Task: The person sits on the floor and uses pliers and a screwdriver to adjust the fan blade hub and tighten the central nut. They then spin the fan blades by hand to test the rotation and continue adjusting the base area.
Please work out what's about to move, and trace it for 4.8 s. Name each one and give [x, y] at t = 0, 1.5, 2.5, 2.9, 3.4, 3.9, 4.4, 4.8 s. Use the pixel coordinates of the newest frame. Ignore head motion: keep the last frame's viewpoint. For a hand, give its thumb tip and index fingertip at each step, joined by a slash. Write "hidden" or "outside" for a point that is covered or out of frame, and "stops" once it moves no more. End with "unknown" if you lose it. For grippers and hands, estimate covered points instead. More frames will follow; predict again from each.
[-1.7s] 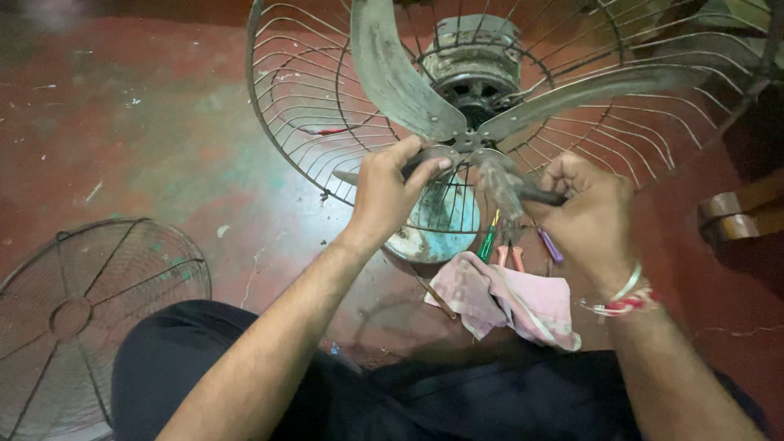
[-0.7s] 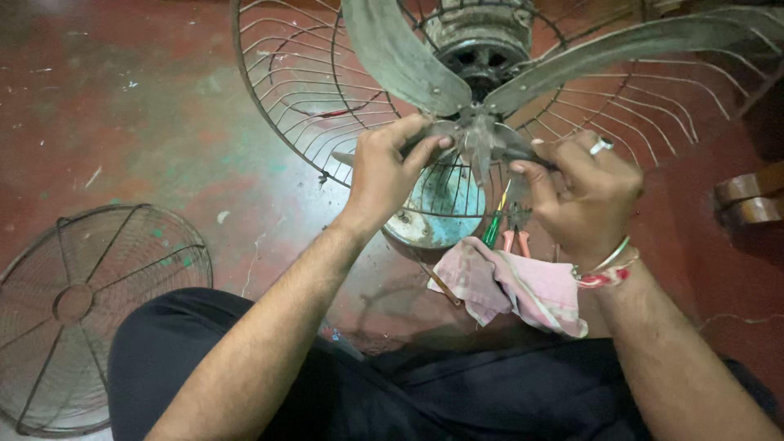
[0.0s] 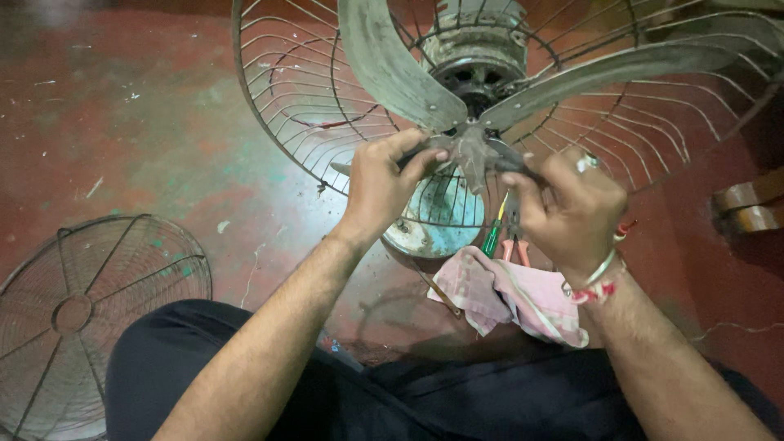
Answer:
metal hammer with dark handle: [508, 163] [435, 213] [368, 230] [360, 229] [366, 243] [374, 260] stops
grey four-blade fan propeller: [473, 127] [475, 111] [478, 134] stops
small dark screw: hidden hidden hidden hidden [359, 241] [409, 217] [458, 158] [462, 157]
left hand: [439, 156]/[431, 147] [386, 155]/[363, 159] [320, 209]/[320, 202] [330, 210]/[332, 210] [350, 247]/[352, 242] [402, 220]/[395, 213] [453, 163]/[422, 160] [454, 159]/[433, 156]
right hand: [505, 171]/[530, 164] [441, 219]/[458, 212] [375, 238]/[383, 233] [365, 241]/[374, 234] [361, 245]/[360, 234] [415, 221]/[403, 207] [464, 160]/[461, 142] [465, 164]/[464, 143]

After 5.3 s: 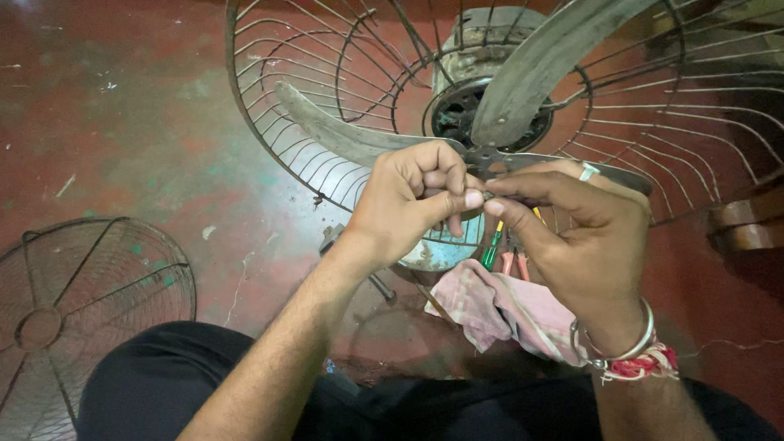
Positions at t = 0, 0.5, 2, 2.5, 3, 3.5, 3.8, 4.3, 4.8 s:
left hand: [476, 195]/[458, 193] [474, 163]/[457, 126] [457, 169]/[439, 150] [454, 167]/[440, 151] stops
right hand: [491, 208]/[493, 185] [554, 146]/[563, 135] [519, 148]/[523, 130] [515, 143]/[520, 121] [516, 141]/[519, 129] [520, 139]/[525, 125] [517, 136]/[522, 129] [515, 138]/[524, 122] [521, 136]/[531, 132]

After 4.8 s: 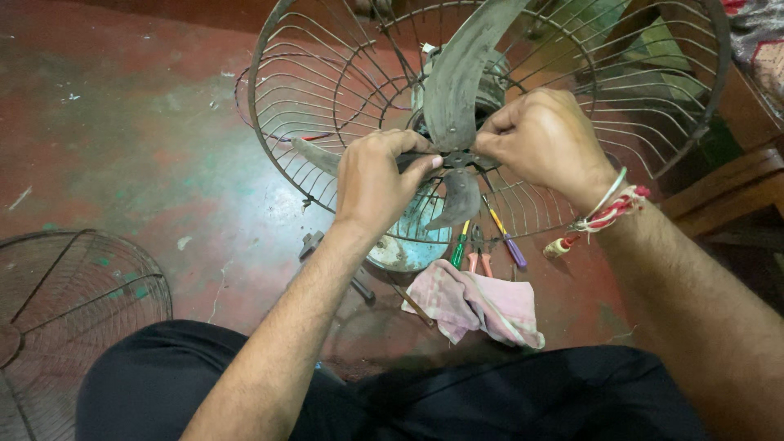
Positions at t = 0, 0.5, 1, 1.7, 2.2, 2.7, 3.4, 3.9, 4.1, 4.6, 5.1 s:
grey four-blade fan propeller: [457, 158] [459, 160] [459, 160] [457, 158] [459, 157] [458, 155] [476, 151] stops
green-handled screwdriver with yellow shaft: [462, 241] [462, 241] [462, 241] [462, 241] [462, 241] [462, 241] [462, 241] [462, 241] [496, 235] [518, 239] [652, 225]
left hand: [437, 161]/[426, 149] [439, 162]/[428, 151] [438, 163]/[427, 150] [439, 162]/[427, 150] [439, 161]/[427, 149] [440, 160]/[429, 148] [491, 231]/[485, 220] [474, 273]/[471, 268] [470, 262]/[465, 262] [486, 257]/[472, 255] [544, 263]/[534, 249]
right hand: [484, 141]/[490, 139] [486, 139]/[487, 132] [484, 154]/[485, 136] [474, 148]/[480, 128] [476, 147]/[484, 128] [472, 151]/[489, 140] [528, 198]/[539, 200] [503, 263]/[523, 268] [499, 263]/[497, 254] [491, 248]/[497, 262] [615, 213]/[615, 215]

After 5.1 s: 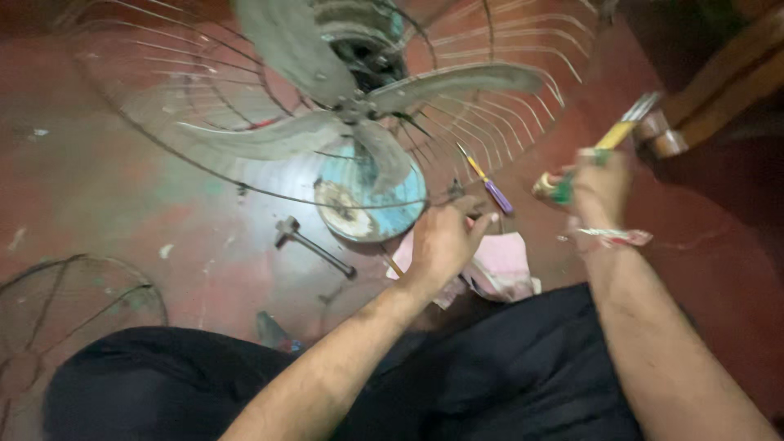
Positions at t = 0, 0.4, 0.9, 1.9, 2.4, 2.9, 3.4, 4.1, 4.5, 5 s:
grey four-blade fan propeller: [353, 110] [353, 110] [356, 122] [366, 124] [362, 118] [359, 111] [372, 115] [363, 110] stops
green-handled screwdriver with yellow shaft: [597, 153] [747, 51] [402, 26] outside outside [304, 8] outside outside outside outside
left hand: [491, 220]/[481, 205] [356, 153]/[325, 133] [352, 126]/[316, 92] [366, 134]/[339, 101] [351, 133]/[322, 99] [334, 128]/[318, 94] [345, 129]/[317, 113] [337, 127]/[319, 92] [336, 126]/[317, 91] [337, 128]/[313, 83]
right hand: [583, 144]/[585, 146] [690, 66]/[733, 15] [498, 43]/outside outside outside outside outside outside outside [375, 3]/outside

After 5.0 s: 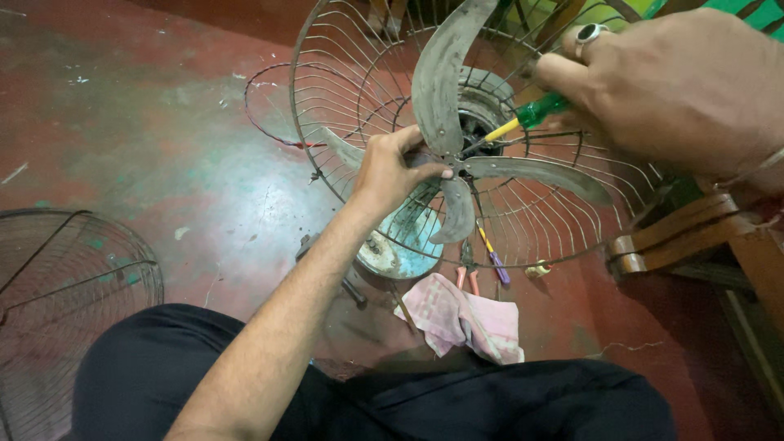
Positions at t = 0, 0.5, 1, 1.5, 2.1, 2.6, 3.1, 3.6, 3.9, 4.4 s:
green-handled screwdriver with yellow shaft: [532, 114] [524, 108] [526, 112] [528, 114] [541, 123] [542, 122] [544, 125] [539, 126] [525, 118] [527, 122]
left hand: [448, 174]/[440, 138] [449, 174]/[440, 138] [450, 171]/[442, 136] [448, 168]/[440, 146] [453, 172]/[440, 153] [453, 174]/[439, 155] [454, 173]/[441, 152] [453, 173]/[446, 148] stops
right hand: [556, 123]/[571, 71] [551, 98]/[553, 72] [552, 100]/[558, 83] [561, 115]/[556, 86] [551, 144]/[549, 97] [563, 131]/[551, 101] [562, 139]/[579, 111] [567, 125]/[539, 101] [563, 107]/[535, 96] [567, 114]/[541, 100]

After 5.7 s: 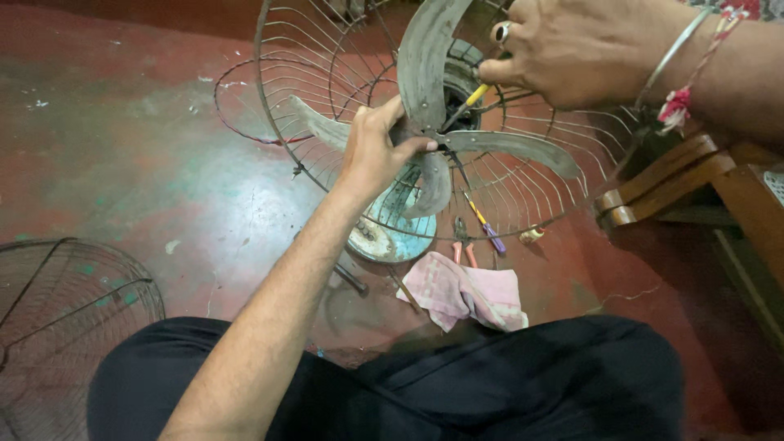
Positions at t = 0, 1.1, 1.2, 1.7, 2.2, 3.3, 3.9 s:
right hand: [529, 65]/[497, 59] [523, 79]/[487, 62] [529, 80]/[490, 65] [536, 92]/[499, 63] [531, 70]/[496, 63] [521, 71]/[484, 55] [504, 68]/[512, 52]

